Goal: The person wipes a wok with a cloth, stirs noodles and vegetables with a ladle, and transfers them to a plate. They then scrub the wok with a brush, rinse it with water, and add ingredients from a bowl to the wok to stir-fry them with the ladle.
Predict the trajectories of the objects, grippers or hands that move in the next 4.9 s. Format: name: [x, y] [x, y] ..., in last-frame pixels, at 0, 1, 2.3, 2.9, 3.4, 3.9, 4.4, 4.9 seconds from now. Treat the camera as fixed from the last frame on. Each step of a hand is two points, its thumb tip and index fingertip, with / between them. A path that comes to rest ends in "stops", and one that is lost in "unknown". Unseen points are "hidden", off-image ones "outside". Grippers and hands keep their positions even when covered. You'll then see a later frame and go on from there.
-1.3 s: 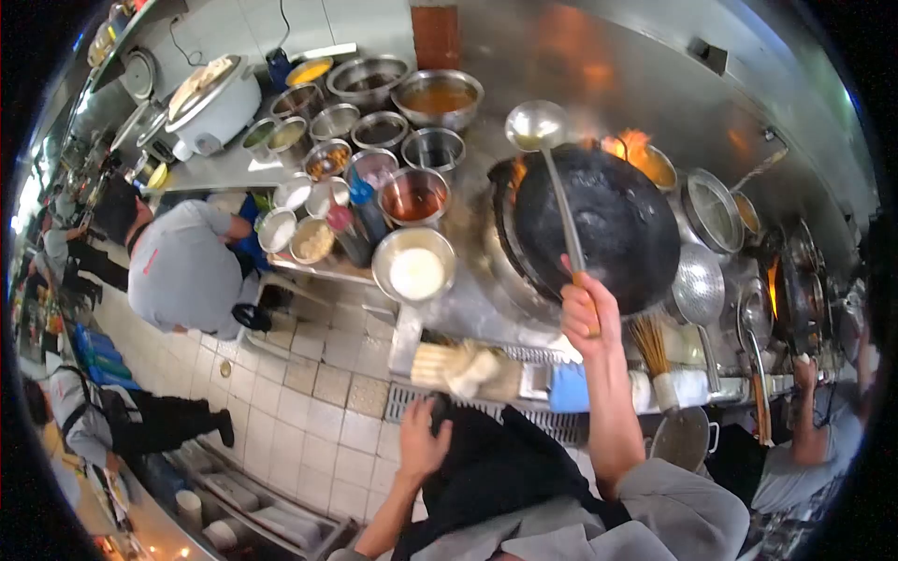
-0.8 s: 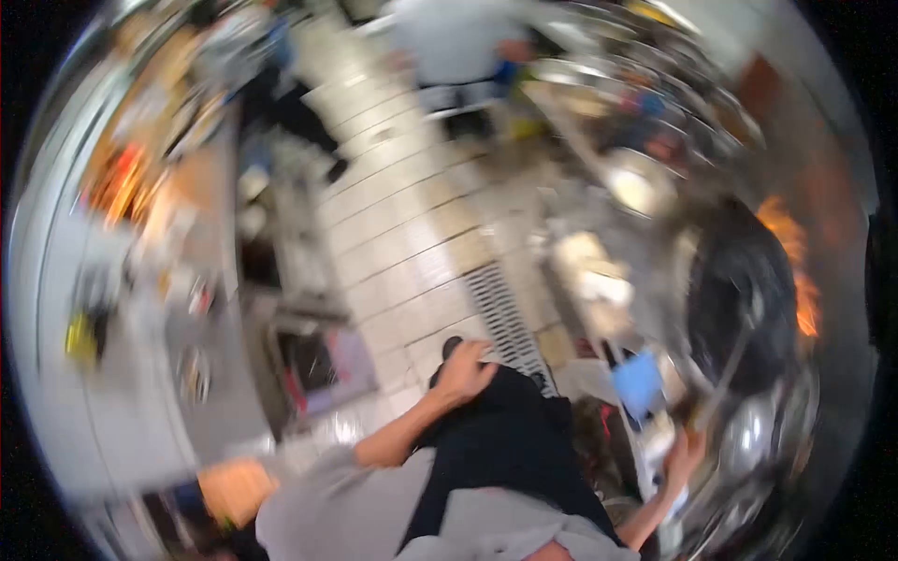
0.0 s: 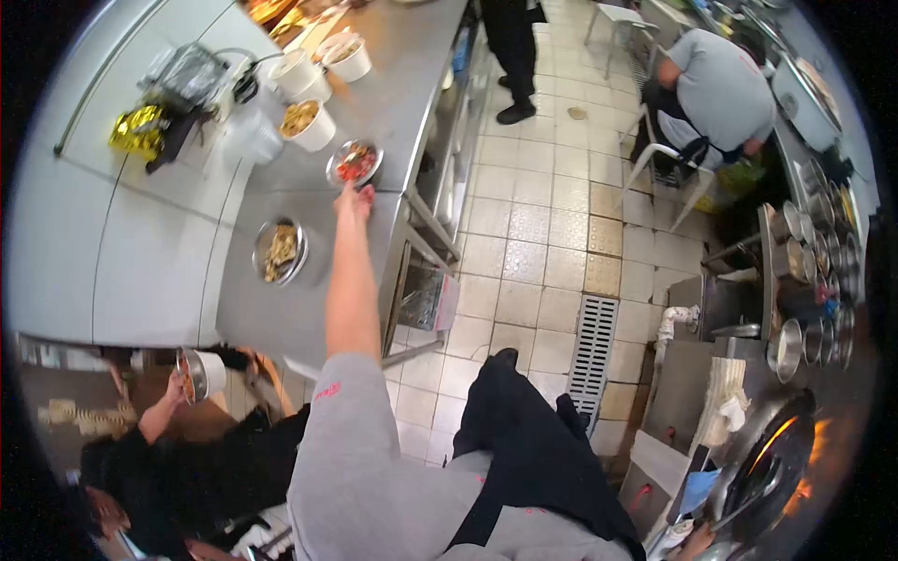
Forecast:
long-handled steel ladle: [739, 511] [735, 536] [748, 526] [749, 529] [742, 537] [734, 543] [735, 547] [743, 539]
small steel bowl: [355, 164] [798, 503] [732, 368] hidden hidden hidden hidden hidden
left hand: [350, 179]/[353, 183] [793, 463]/[790, 461] [658, 342]/[660, 333] [420, 293]/[416, 293] [586, 411]/[584, 403] [614, 520]/[637, 510] [614, 505]/[633, 491] [536, 415]/[526, 402]
right hand: [708, 520]/[708, 525] [688, 554]/[692, 553] [708, 552]/[713, 544] [708, 548]/[715, 544] outside/[707, 556] outside outside outside

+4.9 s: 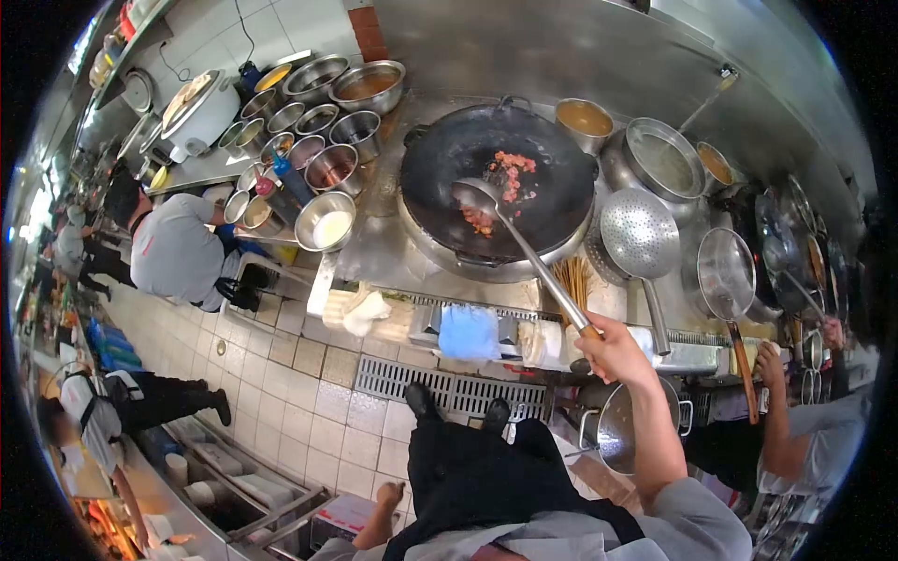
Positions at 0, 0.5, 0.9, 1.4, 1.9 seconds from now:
long-handled steel ladle: [528, 252] [502, 226] [339, 185] [324, 191] [445, 209]
left hand: [406, 485]/[397, 490] [378, 428]/[379, 429] [370, 429]/[370, 433] [356, 432]/[358, 440] [349, 413]/[351, 416]
right hand: [580, 336]/[576, 308] [543, 332]/[549, 302] [377, 258]/[386, 236] [354, 229]/[355, 229] [448, 332]/[467, 301]

